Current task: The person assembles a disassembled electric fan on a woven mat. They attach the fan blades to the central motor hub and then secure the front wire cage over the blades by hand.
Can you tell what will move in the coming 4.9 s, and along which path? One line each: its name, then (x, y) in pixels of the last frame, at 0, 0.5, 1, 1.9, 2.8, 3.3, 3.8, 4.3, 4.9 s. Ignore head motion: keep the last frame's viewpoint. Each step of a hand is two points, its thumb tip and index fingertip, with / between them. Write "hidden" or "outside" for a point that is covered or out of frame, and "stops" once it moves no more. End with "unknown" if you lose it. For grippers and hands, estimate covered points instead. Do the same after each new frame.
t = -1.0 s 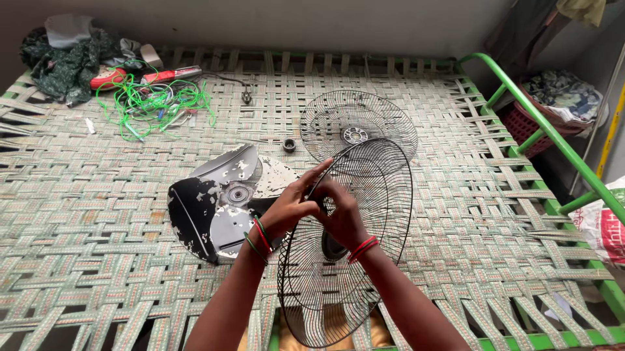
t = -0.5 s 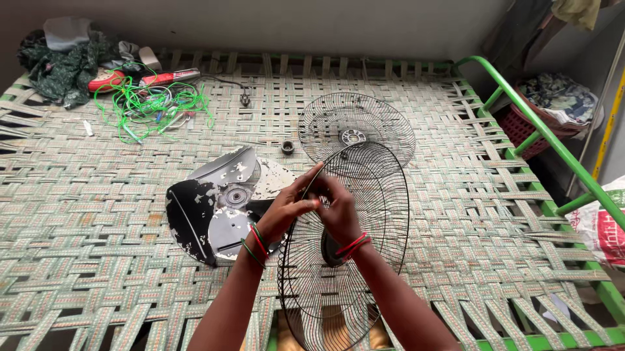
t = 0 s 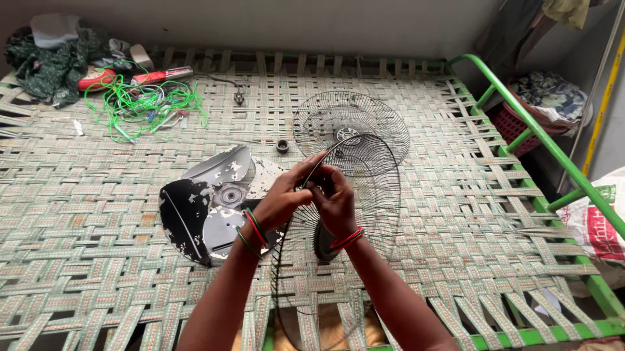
small dark scrubbing pad: (314, 184) (300, 178) (304, 191) (309, 187) (315, 200) (312, 200) (313, 209) (319, 210) (310, 202)
left hand: (306, 198)/(323, 152) (299, 195)/(300, 161) (296, 204)/(303, 174) (302, 212)/(314, 160) (288, 213)/(293, 166) (292, 219)/(297, 165) (290, 220)/(296, 168) (294, 219)/(299, 169) (296, 217)/(302, 167)
right hand: (308, 188)/(313, 174) (303, 192)/(306, 177) (307, 197)/(309, 186) (311, 182)/(313, 169) (318, 205)/(314, 193) (318, 206)/(315, 196) (318, 215)/(316, 205) (324, 217)/(318, 204) (320, 210)/(316, 197)

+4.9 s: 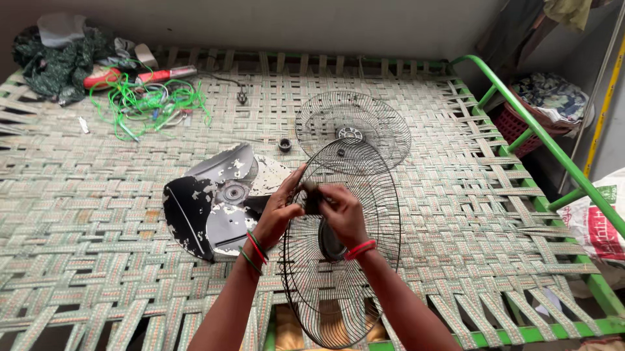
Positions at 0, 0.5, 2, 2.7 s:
black wire fan cage with solid center cap: (339, 241) (340, 242) (327, 232) (325, 240)
small dark scrubbing pad: (311, 198) (316, 215) (301, 192) (303, 210)
left hand: (298, 212)/(304, 163) (309, 205)/(291, 169) (296, 216)/(300, 165) (286, 225)/(282, 169)
right hand: (322, 205)/(318, 193) (320, 226)/(317, 209) (300, 194)/(299, 183) (306, 218)/(298, 207)

